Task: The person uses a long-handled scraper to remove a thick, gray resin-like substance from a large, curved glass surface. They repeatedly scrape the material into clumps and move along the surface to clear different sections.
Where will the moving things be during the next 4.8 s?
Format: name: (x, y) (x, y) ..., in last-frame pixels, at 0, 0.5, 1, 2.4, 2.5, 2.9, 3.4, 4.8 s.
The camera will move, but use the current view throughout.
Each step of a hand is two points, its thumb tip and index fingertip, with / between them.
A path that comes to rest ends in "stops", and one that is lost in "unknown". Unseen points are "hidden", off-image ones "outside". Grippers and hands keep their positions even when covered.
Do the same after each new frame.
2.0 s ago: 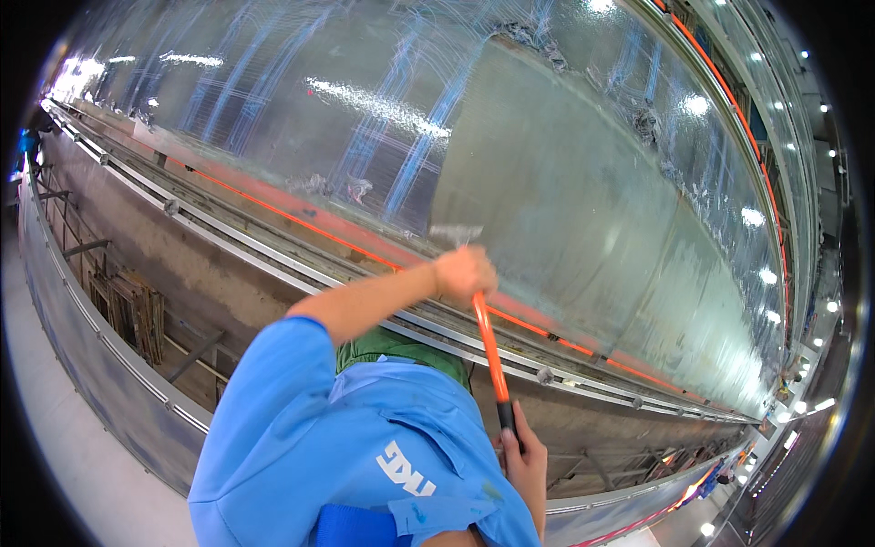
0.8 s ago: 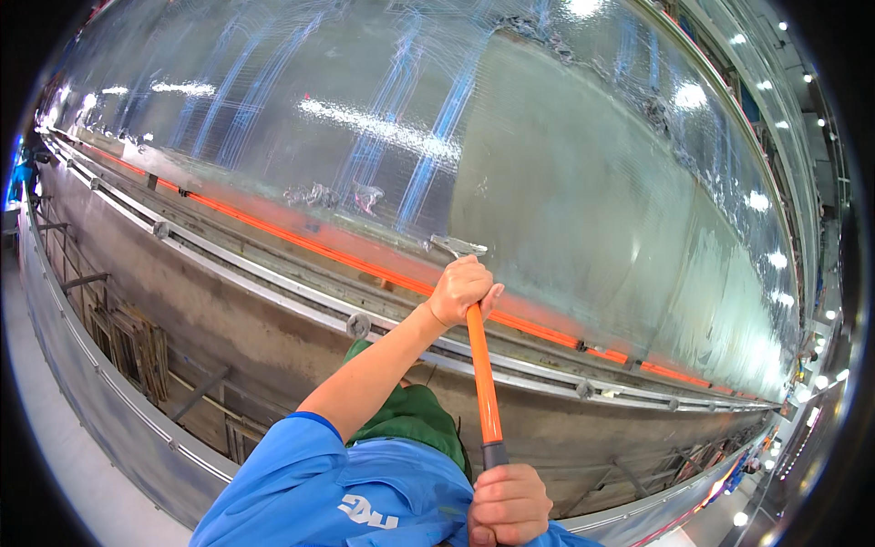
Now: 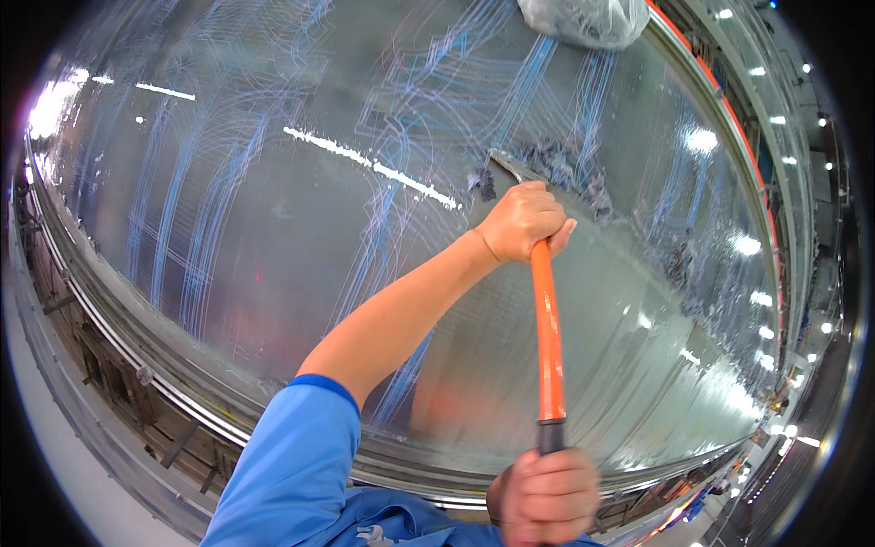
orange long-handled scraper: (547, 312) (524, 483) outside (499, 352) (524, 289) (613, 390) outside (446, 412)
left hand: (566, 230)/(536, 243) (552, 403)/(520, 395) (452, 490)/(430, 490) (534, 249)/(501, 263) (554, 203)/(522, 216) (594, 287)/(558, 289) (448, 482)/(425, 484) (478, 307)/(447, 324)
right hand: (528, 542)/(537, 530) outside outside (463, 542)/outside (504, 538)/(512, 526) unknown

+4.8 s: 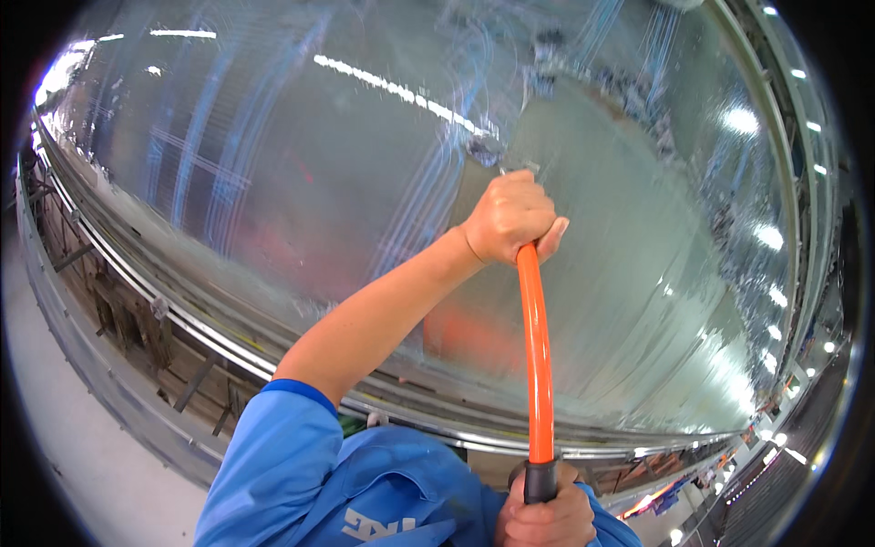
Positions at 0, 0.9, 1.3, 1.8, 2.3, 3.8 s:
orange long-handled scraper: (536, 325) (468, 484) (431, 484) (436, 459) (500, 342) (433, 490)
left hand: (559, 219)/(525, 235) (469, 451)/(474, 409) (479, 417)/(441, 407) (478, 372)/(450, 382) (540, 223)/(501, 260) (476, 409)/(438, 405)
right hand: outside/(518, 542) outside outside outside outside outside

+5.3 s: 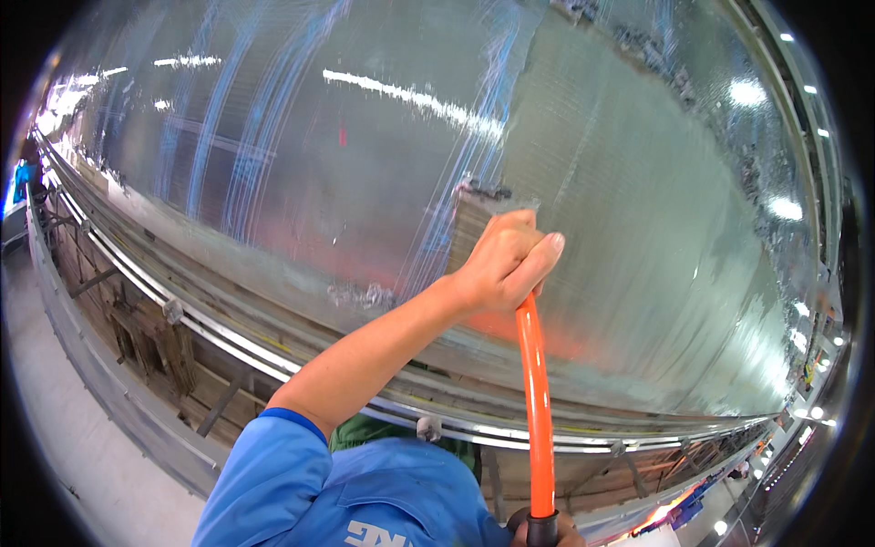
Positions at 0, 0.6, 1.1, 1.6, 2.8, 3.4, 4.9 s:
orange long-handled scraper: (533, 358) (539, 465) (456, 453) (490, 394) (634, 193) (484, 471) (520, 330)
left hand: (553, 243)/(517, 286) (553, 390)/(533, 351) (506, 357)/(472, 368) (542, 296)/(506, 311) (632, 131)/(597, 138) (479, 456)/(494, 421) (580, 228)/(539, 226)
right hand: outside outside outside outside outside/(616, 519) outside/(490, 517) (512, 499)/(504, 452)

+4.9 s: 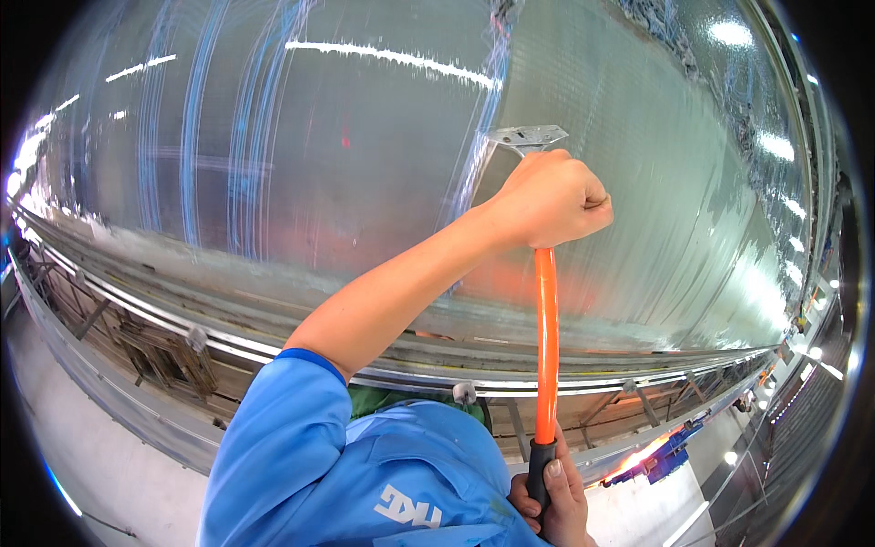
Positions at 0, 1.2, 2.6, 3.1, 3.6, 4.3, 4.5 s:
orange long-handled scraper: (547, 312) (491, 428) (538, 308) (458, 433) (500, 337) (554, 259) (509, 367)
left hand: (593, 207)/(556, 209) (538, 360)/(508, 367) (597, 196)/(557, 199) (501, 366)/(472, 375) (555, 223)/(513, 239) (615, 136)/(577, 145) (566, 273)/(529, 281)
right hand: (556, 460)/(540, 415) (495, 505)/(497, 473) (541, 438)/(535, 391) (457, 510)/(468, 479) (495, 480)/(501, 431) (560, 404)/(549, 350) (508, 477)/(506, 438)

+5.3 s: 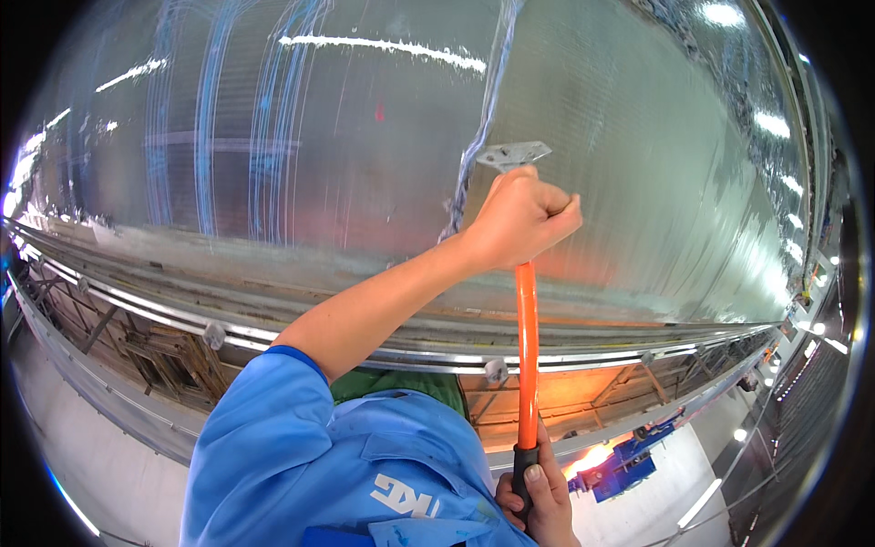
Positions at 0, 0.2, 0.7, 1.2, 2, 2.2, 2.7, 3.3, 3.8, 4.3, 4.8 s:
orange long-handled scraper: (528, 321) (580, 173) (571, 247) (475, 414) (612, 80) (592, 177) (469, 413) (522, 267) (566, 159) (453, 411) (479, 331)
left hand: (573, 205)/(533, 224) (608, 67)/(569, 78) (613, 128)/(575, 136) (513, 328)/(482, 341) outside (628, 61)/(594, 69) (505, 334)/(478, 348) (566, 139)/(525, 158) (603, 47)/(567, 57) (491, 333)/(464, 346) (530, 208)/(487, 230)
right hand: (532, 465)/(529, 420) (603, 364)/(581, 316) (585, 390)/(575, 336) (483, 502)/(482, 471) (680, 199)/(640, 168) (624, 325)/(604, 270) (476, 498)/(488, 465) (531, 459)/(527, 402) (597, 315)/(580, 259) (457, 496)/(466, 465) (476, 487)/(482, 441)

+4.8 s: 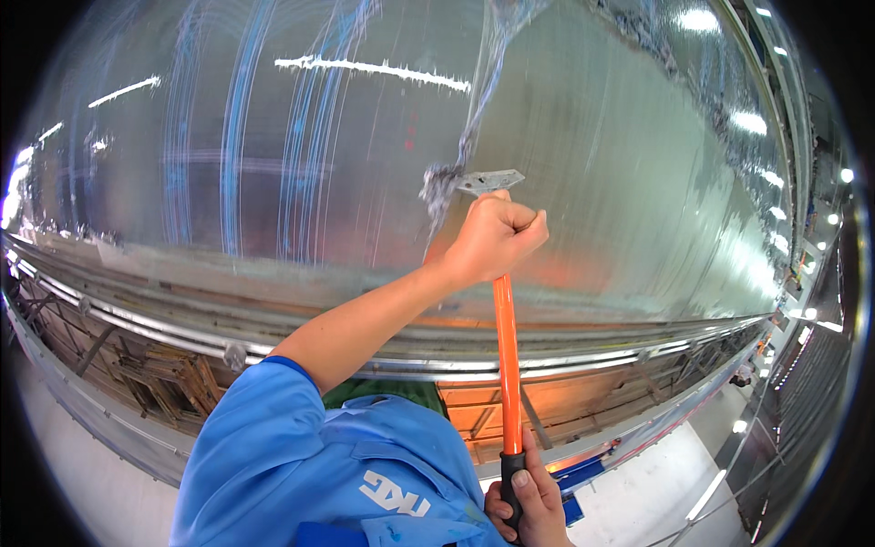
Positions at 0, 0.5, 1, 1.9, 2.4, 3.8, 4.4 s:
orange long-handled scraper: (506, 331) (595, 107) (490, 398) (566, 151) (539, 303) (569, 121) (457, 417)
left hand: (541, 222)/(505, 243) (599, 16)/(568, 28) (528, 313)/(499, 323) (582, 50)/(546, 63) (582, 197)/(555, 203) (587, 21)/(558, 31) (489, 336)/(463, 348)
right hand: (515, 472)/(512, 433) (653, 207)/(625, 183) (494, 488)/(500, 455) (616, 289)/(592, 256) (546, 420)/(542, 375) (605, 216)/(585, 191) (467, 501)/(480, 469)

